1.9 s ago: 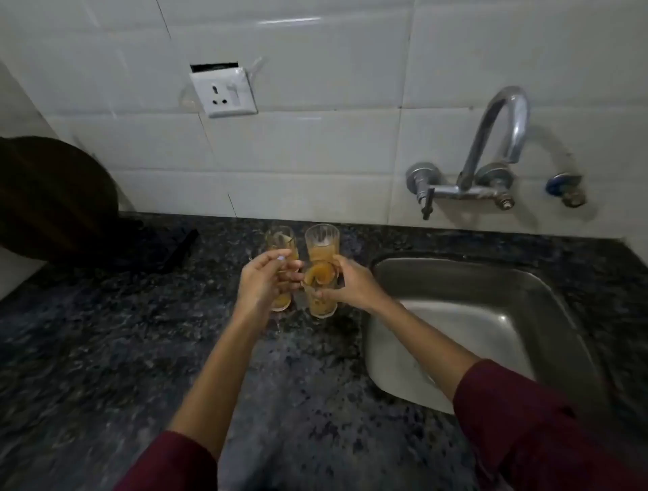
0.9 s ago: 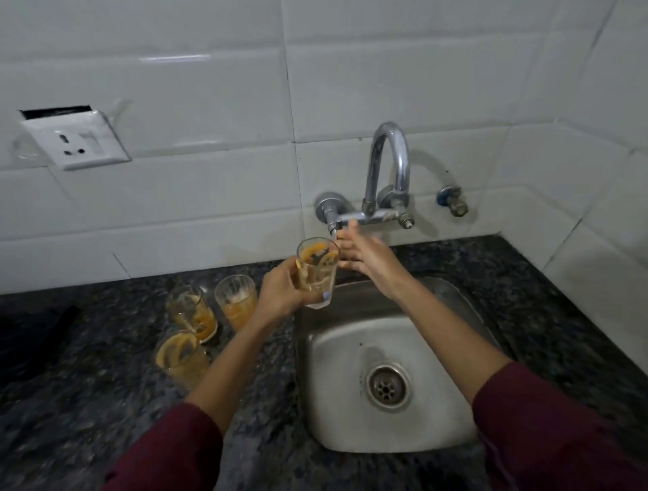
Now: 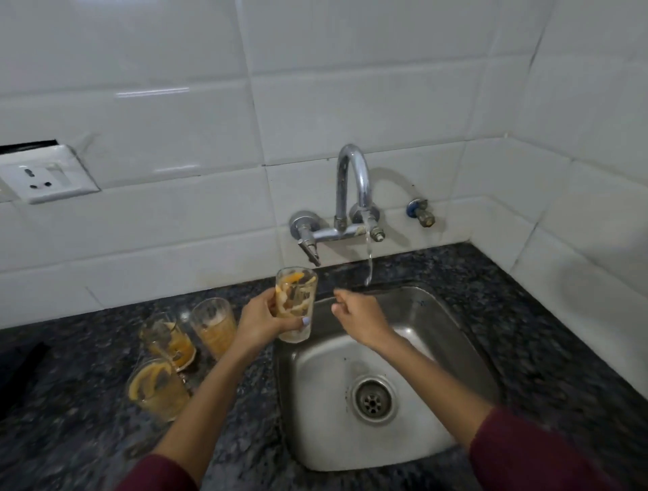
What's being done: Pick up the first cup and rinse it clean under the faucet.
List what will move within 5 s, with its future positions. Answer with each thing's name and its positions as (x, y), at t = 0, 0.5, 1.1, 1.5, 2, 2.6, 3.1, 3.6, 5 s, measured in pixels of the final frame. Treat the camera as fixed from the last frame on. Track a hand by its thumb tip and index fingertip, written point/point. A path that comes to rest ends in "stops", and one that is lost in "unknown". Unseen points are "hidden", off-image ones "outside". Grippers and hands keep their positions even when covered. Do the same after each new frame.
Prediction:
clear drinking glass: (296, 304) (348, 306) (340, 300) (340, 298) (339, 295) (341, 301) (348, 305) (340, 306) (353, 342)
left hand: (310, 325)/(296, 301) (357, 335)/(351, 305) (329, 280)/(339, 292) (329, 278)/(328, 280) (326, 277)/(332, 285) (328, 277)/(333, 289) (335, 279)/(342, 289) (331, 280)/(343, 293) (369, 348)/(364, 344)
right hand: (332, 304)/(334, 295) (356, 312)/(349, 305) (360, 313)/(351, 307) (359, 313)/(342, 309) (345, 312)/(333, 300) (355, 319)/(336, 307) (354, 327)/(339, 311) (347, 316)/(335, 303) (368, 309)/(359, 327)

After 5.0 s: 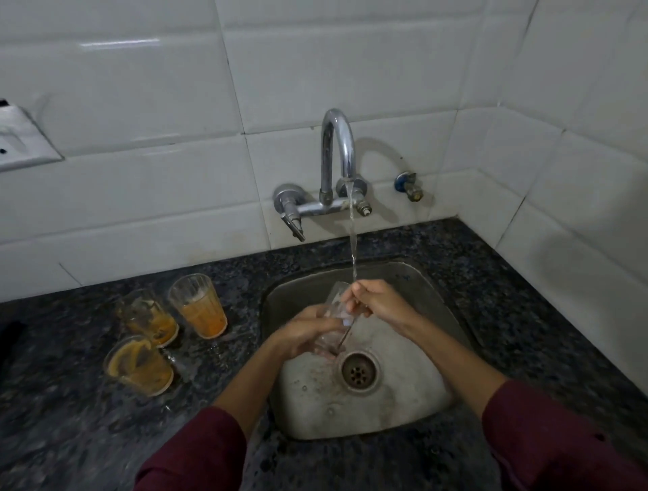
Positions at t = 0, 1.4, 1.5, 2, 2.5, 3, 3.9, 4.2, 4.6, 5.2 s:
clear drinking glass: (337, 317) (349, 291) (349, 290) (344, 294) (342, 300) (339, 334) (350, 288) (354, 286) (347, 281) (340, 282)
left hand: (353, 323)/(348, 319) (366, 306)/(340, 272) (369, 308)/(337, 267) (365, 299)/(337, 266) (363, 302)/(343, 273) (347, 306)/(353, 323) (345, 275)/(347, 278) (339, 273)/(344, 267) (350, 278)/(346, 279) (352, 299)/(335, 247)
right hand: (352, 284)/(344, 301) (359, 262)/(349, 279) (358, 265)/(348, 280) (355, 262)/(345, 277) (352, 263)/(345, 280) (359, 311)/(349, 311) (344, 316)/(347, 252) (342, 303)/(344, 255) (338, 315)/(343, 254) (323, 314)/(326, 282)

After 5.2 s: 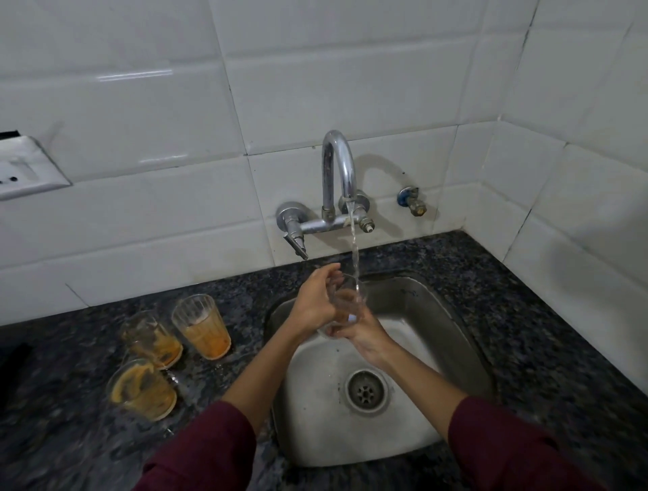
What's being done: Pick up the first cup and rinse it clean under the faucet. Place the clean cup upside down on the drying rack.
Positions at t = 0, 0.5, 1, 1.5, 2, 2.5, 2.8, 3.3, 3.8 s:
clear drinking glass: (343, 303) (361, 300) (380, 324) (355, 325) (188, 318) outside outside outside outside
left hand: (356, 318)/(338, 265) (312, 255)/(286, 252) (305, 252)/(294, 241) (371, 352)/(349, 313) (237, 349)/(228, 314) outside outside outside (86, 433)/(74, 379)
right hand: (327, 334)/(330, 301) (357, 333)/(368, 285) (388, 343)/(376, 297) (343, 337)/(345, 266) (204, 313)/(221, 275) outside outside outside (49, 350)/(50, 326)

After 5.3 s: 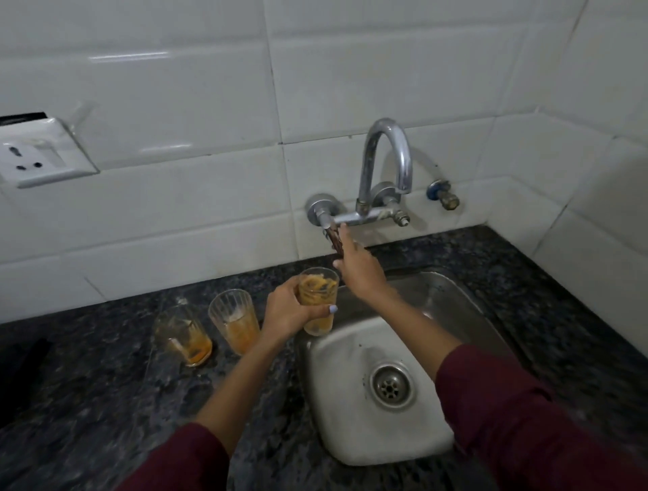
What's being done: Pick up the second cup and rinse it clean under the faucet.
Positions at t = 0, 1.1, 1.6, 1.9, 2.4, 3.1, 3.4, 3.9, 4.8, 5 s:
clear drinking glass: (318, 301) (377, 283) (375, 281) (377, 273) (373, 273) (373, 280) (370, 276) (369, 281) (392, 350) (392, 365)
left hand: (333, 309)/(316, 283) (365, 263)/(369, 275) (365, 262)/(362, 263) (364, 256)/(370, 264) (364, 256)/(363, 267) (363, 256)/(366, 263) (362, 256)/(360, 260) (359, 259)/(370, 270) (388, 310)/(408, 331) (396, 330)/(408, 353)
right hand: (338, 261)/(341, 224) (388, 286)/(376, 275) (391, 292)/(379, 278) (391, 270)/(381, 268) (388, 279)/(374, 269) (377, 295)/(362, 274) (386, 291)/(367, 277) (386, 298)/(367, 289) (402, 327)/(397, 332) (400, 338)/(397, 343)

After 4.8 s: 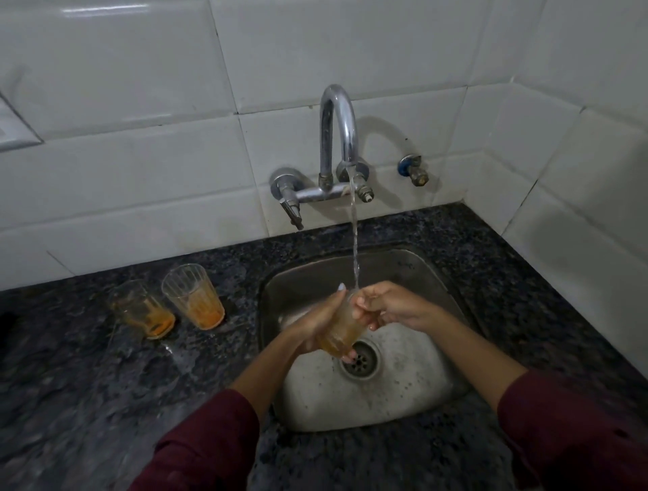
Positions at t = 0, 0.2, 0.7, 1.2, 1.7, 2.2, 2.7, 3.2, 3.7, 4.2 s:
clear drinking glass: (344, 324) (345, 339) (345, 305) (346, 266) (347, 267) (348, 267) (342, 271) (349, 293) (347, 287) (358, 271)
left hand: (343, 285)/(364, 306) (351, 305)/(364, 327) (352, 282)/(366, 299) (369, 275)/(345, 258) (365, 279)/(350, 255) (365, 275)/(363, 256) (362, 276)/(363, 254) (368, 274)/(368, 289) (332, 265)/(339, 267) (346, 251)/(345, 254)
right hand: (355, 302)/(350, 306) (354, 312)/(351, 317) (359, 279)/(349, 276) (356, 247)/(347, 260) (357, 240)/(352, 256) (361, 237)/(351, 249) (357, 241)/(349, 253) (355, 259)/(342, 259) (334, 298)/(347, 256) (350, 292)/(344, 235)

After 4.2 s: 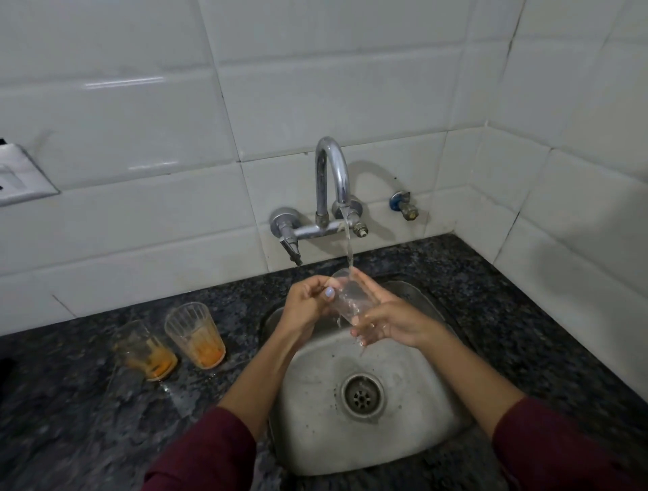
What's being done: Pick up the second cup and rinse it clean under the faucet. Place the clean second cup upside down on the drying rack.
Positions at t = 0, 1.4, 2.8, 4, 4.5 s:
clear drinking glass: (356, 305) (361, 303) (91, 292) outside outside
left hand: (344, 286)/(343, 288) (314, 283)/(297, 263) (26, 345)/(33, 325) outside (144, 385)/(113, 343)
right hand: (349, 326)/(342, 270) (368, 331)/(366, 284) (61, 313)/(72, 260) outside (120, 323)/(84, 303)

